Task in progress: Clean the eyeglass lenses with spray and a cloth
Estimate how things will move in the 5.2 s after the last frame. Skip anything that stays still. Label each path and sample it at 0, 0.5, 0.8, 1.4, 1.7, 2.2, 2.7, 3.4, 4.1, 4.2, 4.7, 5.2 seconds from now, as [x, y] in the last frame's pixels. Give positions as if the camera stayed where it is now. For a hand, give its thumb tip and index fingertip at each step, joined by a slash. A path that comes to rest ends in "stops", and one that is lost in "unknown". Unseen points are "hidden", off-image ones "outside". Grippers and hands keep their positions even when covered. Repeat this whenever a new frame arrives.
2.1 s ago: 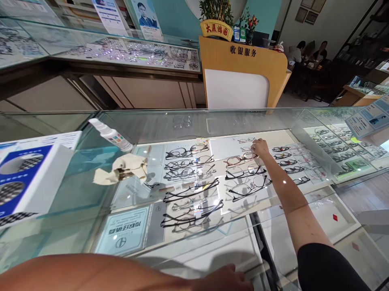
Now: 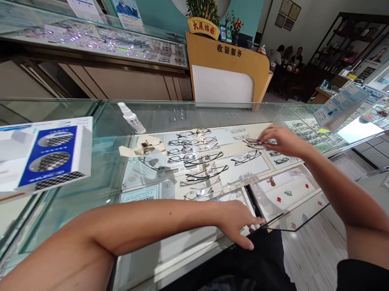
pink-brown eyeglasses: [254, 141] [275, 192] [258, 164] [244, 148] stops
dark thin-framed eyeglasses: [257, 146] [275, 197] [258, 168] [245, 152] [249, 154] [248, 160] [248, 159] [248, 159] hidden hidden hidden [253, 158]
black thin-framed eyeglasses: [246, 158] [246, 158] [246, 158] [246, 158] [246, 158] [246, 158] [246, 158] [246, 158] [246, 158] [246, 158] [254, 164] [265, 182]
left hand: [252, 253]/[265, 221] [251, 254]/[263, 223] [247, 259]/[262, 227] [247, 256]/[262, 228] [249, 265]/[262, 228] [247, 262]/[262, 226] [246, 260]/[262, 227] [245, 259]/[261, 230] [254, 230]/[249, 228] [250, 227]/[247, 225] [244, 225]/[243, 224] [231, 222]/[233, 221]
right hand: [261, 144]/[255, 147] [284, 190]/[281, 196] [264, 165]/[259, 166] [249, 147]/[246, 150] [252, 151]/[250, 154] [254, 157]/[250, 157] [255, 157]/[252, 157] [255, 156]/[252, 158] [262, 174]/[257, 175] [256, 168]/[250, 166] [264, 171]/[253, 168] [271, 187]/[269, 186]

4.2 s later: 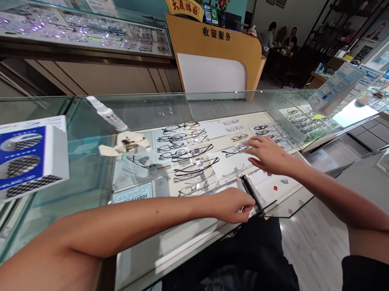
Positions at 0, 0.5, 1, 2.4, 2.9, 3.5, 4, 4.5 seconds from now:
black thin-framed eyeglasses: [236, 151] [246, 155] [261, 172] hidden hidden [254, 157] stops
two black long-armed eyeglasses: [194, 162] [194, 162] [194, 162] [194, 162] [189, 164] [262, 184] [229, 169] [225, 164]
left hand: [245, 216]/[242, 214] [240, 215]/[239, 213] [228, 213]/[230, 212] [226, 207]/[227, 209] [212, 211]/[209, 211] [183, 193]/[179, 181] [176, 189]/[173, 178] [177, 190]/[172, 180]
right hand: [249, 158]/[244, 156] [256, 160]/[246, 159] [267, 176]/[265, 176] [208, 157]/[207, 154] [203, 150]/[206, 156] [269, 181]/[269, 186] [234, 165]/[235, 166] [230, 161]/[230, 163]

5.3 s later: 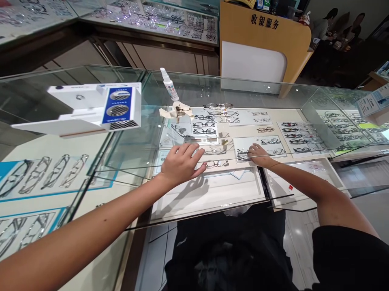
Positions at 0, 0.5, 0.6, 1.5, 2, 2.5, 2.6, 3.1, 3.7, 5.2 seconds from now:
light brown thin-framed eyeglasses: [227, 119] [227, 119] [227, 119] [227, 119] [227, 119] [222, 120] [222, 119] [236, 160] [244, 148] [241, 129]
right hand: [250, 155]/[249, 157] [249, 157]/[249, 157] [249, 157]/[249, 157] [245, 150]/[246, 150] [228, 181]/[224, 173] [225, 120]/[228, 125] [225, 121]/[228, 127] [246, 162]/[239, 163] [244, 159]/[249, 146] [232, 162]/[232, 160]

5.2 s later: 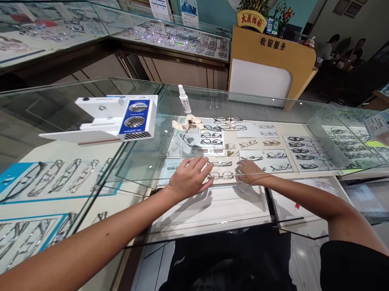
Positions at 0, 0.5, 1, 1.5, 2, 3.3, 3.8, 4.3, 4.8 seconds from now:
two dark round-framed eyeglasses: [230, 124] [230, 124] [230, 124] [230, 124] [227, 123] [264, 198] [256, 169] [248, 138] [241, 133]
left hand: [212, 174]/[212, 165] [212, 173]/[212, 165] [212, 174]/[212, 165] [212, 174]/[212, 165] [213, 172]/[212, 164] [213, 173]/[212, 164] [210, 174]/[211, 165] [209, 181]/[209, 169] [206, 183]/[207, 173]
right hand: [237, 176]/[237, 173] [241, 162]/[242, 159] [239, 151]/[242, 150] [228, 177]/[230, 175] [235, 127]/[235, 129] [275, 198]/[277, 206] [264, 171]/[263, 175] [252, 140]/[248, 142] [246, 135]/[244, 139]

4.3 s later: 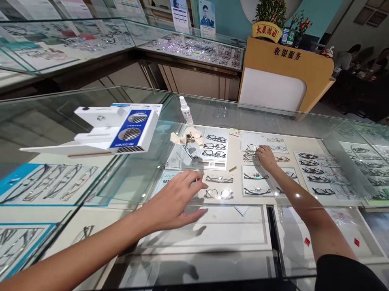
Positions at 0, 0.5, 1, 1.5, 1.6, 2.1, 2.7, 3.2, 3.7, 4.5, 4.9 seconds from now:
two dark round-framed eyeglasses: [253, 150] [246, 144] [248, 144] [248, 144] [248, 143] [248, 142] [253, 142] stops
two thin metal eyeglasses: [219, 187] [219, 187] [219, 187] [219, 187] [219, 187] [219, 187] [219, 187] [219, 187] [216, 185] [206, 222] [207, 208]
left hand: [202, 204]/[205, 190] [198, 207]/[201, 194] [198, 207]/[203, 193] [198, 206]/[201, 194] [198, 206]/[201, 194] [199, 206]/[202, 194] [200, 197]/[201, 189] [199, 181]/[195, 182] [187, 161]/[183, 166] [186, 154]/[187, 149] [186, 154]/[186, 151]
right hand: [258, 153]/[254, 155] [252, 147]/[249, 150] [253, 147]/[251, 150] [251, 146]/[252, 147] [250, 145]/[251, 144] [250, 142]/[252, 141] [235, 167]/[234, 167] [222, 197]/[223, 193] [223, 192]/[223, 183] [221, 217]/[219, 218] [227, 206]/[224, 210]

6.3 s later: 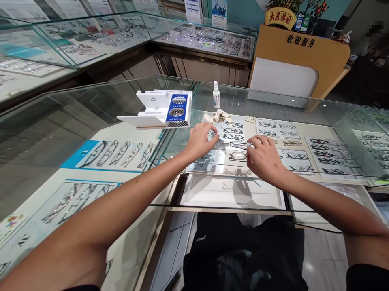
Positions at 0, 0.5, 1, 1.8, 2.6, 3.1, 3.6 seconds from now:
three black thick-framed eyeglasses: [233, 131] [233, 131] [233, 131] [229, 130] [232, 146] [235, 181] [241, 130]
right hand: [250, 155]/[248, 157] [236, 180]/[237, 182] unknown

